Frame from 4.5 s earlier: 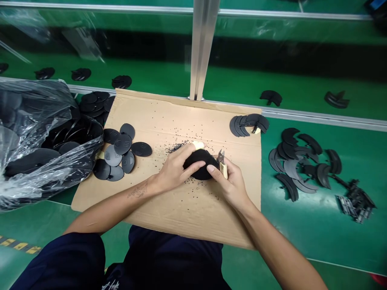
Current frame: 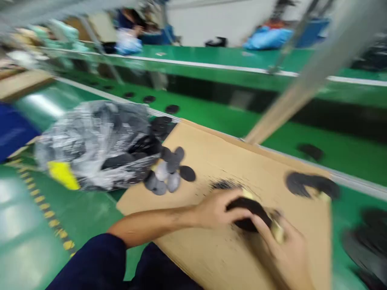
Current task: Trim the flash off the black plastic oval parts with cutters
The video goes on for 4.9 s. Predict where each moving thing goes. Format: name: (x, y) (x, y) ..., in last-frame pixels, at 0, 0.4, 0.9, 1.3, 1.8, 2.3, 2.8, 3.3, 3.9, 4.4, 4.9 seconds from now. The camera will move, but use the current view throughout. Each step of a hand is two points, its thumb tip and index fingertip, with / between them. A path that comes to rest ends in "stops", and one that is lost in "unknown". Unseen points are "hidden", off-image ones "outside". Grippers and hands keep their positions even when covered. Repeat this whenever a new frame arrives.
yellow-handled cutters: (276, 227) (278, 230) (276, 235) (279, 236) (280, 249) (276, 245) (280, 245) (282, 248) (278, 247) (288, 238) (261, 230)
black oval plastic assembly: (249, 213) (248, 220) (248, 221) (249, 221) (247, 224) (248, 222) (243, 221) (243, 223) (245, 234) (241, 215) (246, 221)
left hand: (255, 214)/(257, 205) (247, 216)/(249, 201) (251, 220)/(248, 214) (248, 222)/(248, 220) (256, 234)/(263, 218) (251, 224)/(265, 216) (254, 235)/(261, 217) (256, 238)/(260, 224) (256, 229)/(254, 230) (245, 220)/(255, 213) (243, 220)/(259, 219)
right hand: (250, 212)/(252, 214) (257, 222)/(253, 222) (256, 222)/(253, 223) (254, 225)/(257, 222) (257, 232)/(258, 228) (254, 229)/(255, 227) (255, 228)/(256, 225) (258, 230)/(257, 229) (255, 230)/(255, 230) (271, 223)/(264, 217) (265, 224)/(253, 215)

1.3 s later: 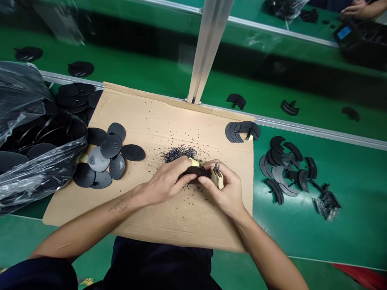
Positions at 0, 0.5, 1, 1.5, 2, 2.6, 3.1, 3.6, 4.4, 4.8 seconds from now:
yellow-handled cutters: (218, 176) (219, 185) (216, 184) (219, 182) (220, 184) (217, 185) (225, 174) (209, 176) (207, 170) (204, 186)
black oval plastic assembly: (195, 173) (192, 176) (193, 174) (189, 175) (188, 177) (191, 186) (187, 171) (192, 174) (187, 170) (183, 171)
left hand: (195, 174)/(196, 173) (199, 182)/(204, 166) (194, 175)/(204, 163) (198, 183)/(203, 166) (196, 186)/(203, 172) (198, 178)/(199, 179) (192, 173)/(199, 164) (190, 174)/(203, 168) (188, 169)/(197, 165) (189, 169)/(193, 166)
right hand: (197, 175)/(202, 171) (204, 179)/(201, 176) (202, 178)/(199, 176) (201, 176)/(200, 175) (202, 178)/(200, 177) (200, 179)/(199, 179) (213, 168)/(208, 164) (211, 170)/(202, 166) (209, 166)/(202, 162) (204, 175)/(197, 175)

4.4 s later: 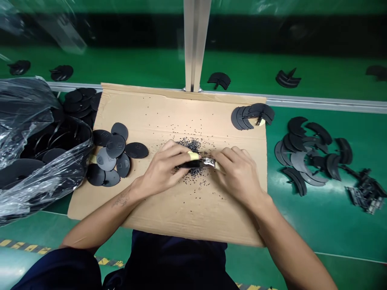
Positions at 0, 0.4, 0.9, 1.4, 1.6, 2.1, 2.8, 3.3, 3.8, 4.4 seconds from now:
yellow-handled cutters: (212, 163) (209, 180) (215, 165) (212, 170) (212, 170) (213, 170) (213, 158) (216, 161) (212, 171) (216, 178)
black oval plastic assembly: (191, 164) (188, 165) (196, 170) (197, 172) (197, 172) (195, 170) (160, 103) (144, 64) (123, 64) (123, 64)
black curved ribbed plastic part: (219, 79) (219, 79) (219, 79) (219, 79) (219, 79) (219, 79) (219, 79) (219, 79) (238, 57) (179, 182)
left hand: (191, 163)/(200, 158) (192, 163)/(196, 159) (190, 166)/(202, 161) (195, 171)/(202, 165) (196, 172)/(202, 166) (198, 174)/(203, 164) (141, 85)/(159, 102) (161, 72)/(158, 68) (198, 74)/(192, 75) (179, 149)/(176, 150)
right hand: (214, 159)/(207, 155) (209, 168)/(201, 169) (218, 158)/(209, 156) (215, 159)/(207, 158) (213, 159)/(207, 157) (218, 161)/(208, 161) (217, 156)/(210, 150) (216, 159)/(211, 151) (217, 168)/(211, 160) (214, 166)/(199, 158)

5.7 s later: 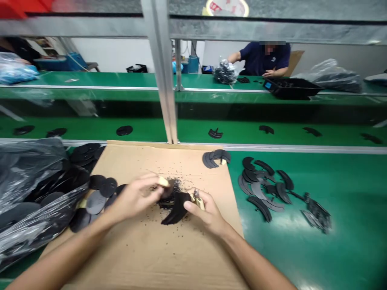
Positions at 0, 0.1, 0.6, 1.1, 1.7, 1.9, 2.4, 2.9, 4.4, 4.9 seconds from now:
yellow-handled cutters: (198, 200) (198, 198) (203, 183) (198, 186) (195, 191) (194, 192) (193, 198) (191, 200) (190, 205) (190, 192)
black curved ribbed plastic part: (177, 209) (179, 210) (186, 186) (183, 187) (180, 190) (178, 190) (176, 194) (175, 196) (170, 208) (167, 192)
small black oval disc: (167, 189) (171, 198) (167, 176) (168, 184) (169, 187) (167, 189) (164, 194) (166, 195) (164, 210) (161, 192)
left hand: (162, 185)/(168, 185) (174, 194)/(187, 191) (166, 176)/(169, 168) (167, 185)/(169, 171) (172, 188)/(176, 177) (171, 189)/(176, 181) (175, 197)/(176, 186) (173, 196)/(177, 185) (174, 199)/(176, 200) (171, 193)/(175, 186)
right hand: (184, 199)/(188, 201) (185, 198)/(183, 198) (187, 181)/(191, 185) (185, 183)/(193, 191) (182, 188)/(187, 194) (181, 189)/(182, 189) (182, 194)/(178, 192) (181, 196)/(177, 195) (179, 202)/(175, 199) (187, 190)/(182, 188)

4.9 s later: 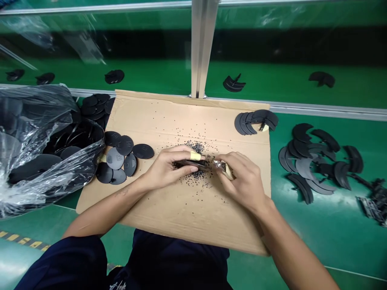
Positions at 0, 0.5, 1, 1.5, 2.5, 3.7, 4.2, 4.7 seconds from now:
yellow-handled cutters: (223, 168) (215, 171) (212, 168) (218, 174) (214, 173) (212, 166) (205, 176) (209, 173)
black curved ribbed plastic part: (193, 164) (197, 170) (199, 171) (196, 167) (203, 175) (149, 74) (139, 77) (139, 77)
black curved ribbed plastic part: (234, 84) (234, 84) (234, 84) (234, 84) (234, 84) (234, 84) (234, 84) (218, 43)
small black oval disc: (186, 164) (188, 169) (193, 171) (187, 165) (196, 175) (145, 74) (138, 78) (138, 78)
left hand: (198, 167)/(204, 159) (200, 173)/(208, 165) (197, 171)/(208, 167) (195, 167)/(199, 161) (198, 173)/(206, 169) (152, 76)/(152, 75) (202, 69)/(198, 73) (197, 55)/(193, 52)
right hand: (218, 164)/(211, 161) (218, 169)/(209, 165) (223, 164)/(214, 165) (217, 166)/(207, 164) (219, 163)/(214, 165) (212, 167)/(213, 162) (212, 179)/(207, 172) (211, 171)/(206, 164)

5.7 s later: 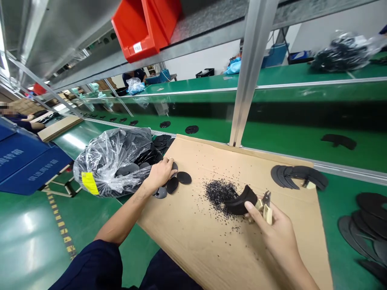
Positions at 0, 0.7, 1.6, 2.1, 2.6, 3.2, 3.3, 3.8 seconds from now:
yellow-handled cutters: (265, 208) (264, 212) (257, 216) (255, 218) (255, 221) (254, 226) stops
black curved ribbed plastic part: (241, 202) (243, 203) (236, 208) (235, 209) (233, 208) stops
small black oval disc: (172, 168) (221, 190) (223, 201) (223, 201) (222, 205) stops
left hand: (175, 169)/(173, 164) (227, 191)/(226, 181) (232, 199)/(237, 188) (230, 199)/(237, 188) (234, 215)/(236, 200) (231, 210)/(241, 199) (231, 211)/(240, 200) (233, 212)/(237, 202)
right hand: (245, 199)/(251, 207) (246, 202)/(253, 213) (236, 206)/(241, 212) (234, 208)/(240, 213) (237, 211)/(235, 208) (238, 215)/(234, 208) stops

